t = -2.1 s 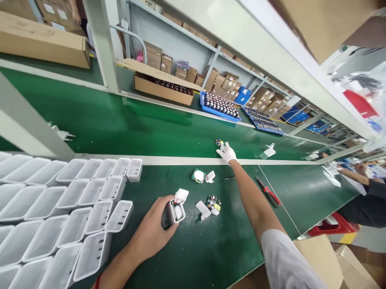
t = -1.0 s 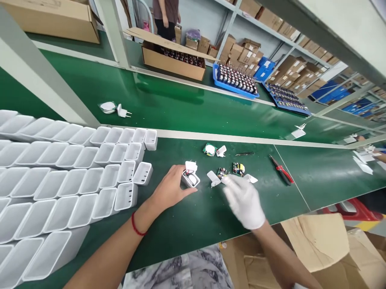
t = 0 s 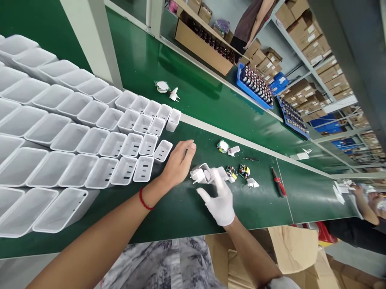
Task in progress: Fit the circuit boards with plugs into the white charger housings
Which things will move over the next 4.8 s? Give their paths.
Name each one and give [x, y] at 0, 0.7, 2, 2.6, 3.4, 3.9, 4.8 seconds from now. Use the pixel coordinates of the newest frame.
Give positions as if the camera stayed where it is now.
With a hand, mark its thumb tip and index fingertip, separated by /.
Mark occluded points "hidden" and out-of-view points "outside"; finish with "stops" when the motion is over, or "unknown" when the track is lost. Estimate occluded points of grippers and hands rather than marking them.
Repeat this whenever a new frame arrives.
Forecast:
white charger housing with board and plug: [203, 173] [202, 172] hidden [262, 122] stops
white charger housing: [162, 150] [162, 150] [164, 150] [189, 160] [199, 177] [204, 169] [204, 169]
circuit board with plug: [162, 87] [162, 87] [162, 87] [235, 93] [220, 177] [212, 169] [209, 171]
left hand: [192, 145]/[195, 142] [194, 147]/[198, 148] [171, 163]/[179, 149] [187, 170]/[188, 146] [197, 190]/[202, 166] [202, 176]/[206, 161] [200, 175]/[204, 162]
right hand: [205, 185]/[215, 168] [204, 179]/[207, 164] unknown

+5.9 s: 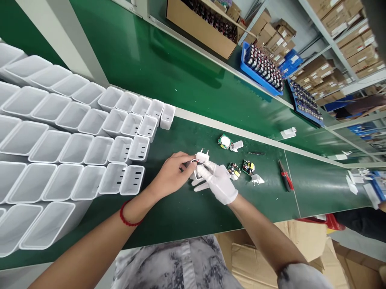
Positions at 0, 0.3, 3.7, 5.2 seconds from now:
circuit board with plug: [248, 167] [248, 167] [273, 176] hidden
white charger housing: [198, 170] [196, 169] [260, 115] [260, 115]
white charger housing: [132, 180] [132, 180] [136, 181] [195, 168]
left hand: [197, 163]/[200, 163] [196, 163]/[200, 161] [135, 196]/[158, 175] [193, 176]/[196, 159]
right hand: [196, 165]/[193, 159] [196, 166]/[194, 162] [265, 182]/[266, 159] unknown

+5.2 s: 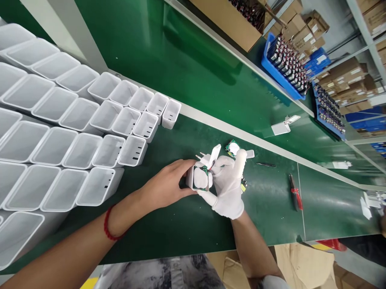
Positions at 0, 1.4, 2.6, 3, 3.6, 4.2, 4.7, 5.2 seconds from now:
white charger housing: [196, 178] [195, 184] [196, 181] [197, 174] [196, 175] [197, 173] [218, 161] [226, 140]
left hand: [193, 187]/[199, 167] [186, 188]/[198, 170] [190, 187]/[197, 171] [197, 179]/[197, 179] [197, 167]/[196, 175] [196, 167]/[194, 176] [180, 163]/[187, 175] [185, 170]/[191, 167]

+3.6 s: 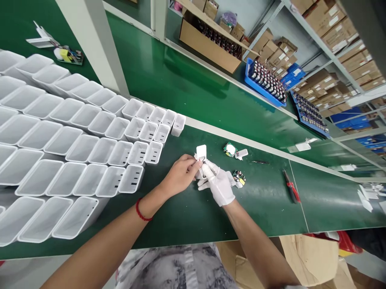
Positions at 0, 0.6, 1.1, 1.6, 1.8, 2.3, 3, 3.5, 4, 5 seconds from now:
white charger housing: [202, 171] [191, 175] [207, 153] [215, 127] [227, 104] [256, 123] stops
circuit board with plug: [230, 150] [230, 150] [230, 150] [230, 150] [230, 150] [233, 149] [248, 164] [236, 174] [210, 172] [205, 172]
white charger housing: [179, 124] [179, 124] [179, 124] [179, 124] [179, 124] [179, 124] [186, 133] [199, 176] stops
left hand: [203, 163]/[202, 171] [202, 162]/[201, 172] [191, 158]/[196, 169] [194, 165]/[198, 163] [193, 167]/[200, 159] [191, 164]/[195, 152] [194, 147]/[195, 148] [199, 187]/[205, 170] [202, 182]/[201, 163] [199, 181]/[202, 163]
right hand: [200, 164]/[199, 159] [209, 169]/[209, 157] [225, 152]/[214, 150] [229, 129]/[224, 124] [231, 112]/[237, 102] [229, 139]/[233, 128] [247, 172]/[248, 154] [235, 184]/[242, 163] [213, 177]/[217, 166] [211, 171]/[213, 167]

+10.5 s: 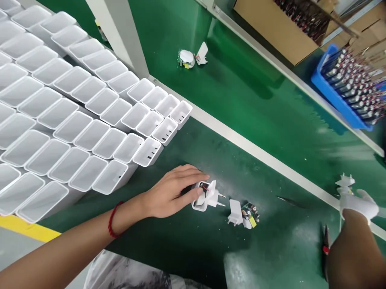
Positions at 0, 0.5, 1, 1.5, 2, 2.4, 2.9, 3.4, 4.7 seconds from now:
circuit board with plug: [204, 191] [202, 194] [202, 190] [202, 203] [203, 201] [203, 205] hidden hidden hidden
white charger housing: [200, 198] [199, 204] [201, 202] [199, 211] [198, 210] [198, 214] [227, 211] [288, 151] [383, 171]
circuit board with plug: [346, 189] [341, 181] [335, 171] [254, 169] stops
circuit board with plug: [186, 59] [186, 59] [186, 59] [186, 59] [186, 59] [186, 59] [186, 59] [186, 59] [320, 164]
circuit board with plug: [100, 30] [100, 30] [100, 30] [100, 30] [100, 30] [100, 30] [100, 30] [100, 30] [247, 117]
left hand: [199, 192]/[211, 182] [200, 190]/[211, 188] [200, 189]/[211, 180] [196, 200]/[206, 192] [195, 197]/[207, 185] [195, 198]/[207, 186] [187, 180]/[199, 181] [195, 192]/[201, 189] [248, 126]/[248, 109]

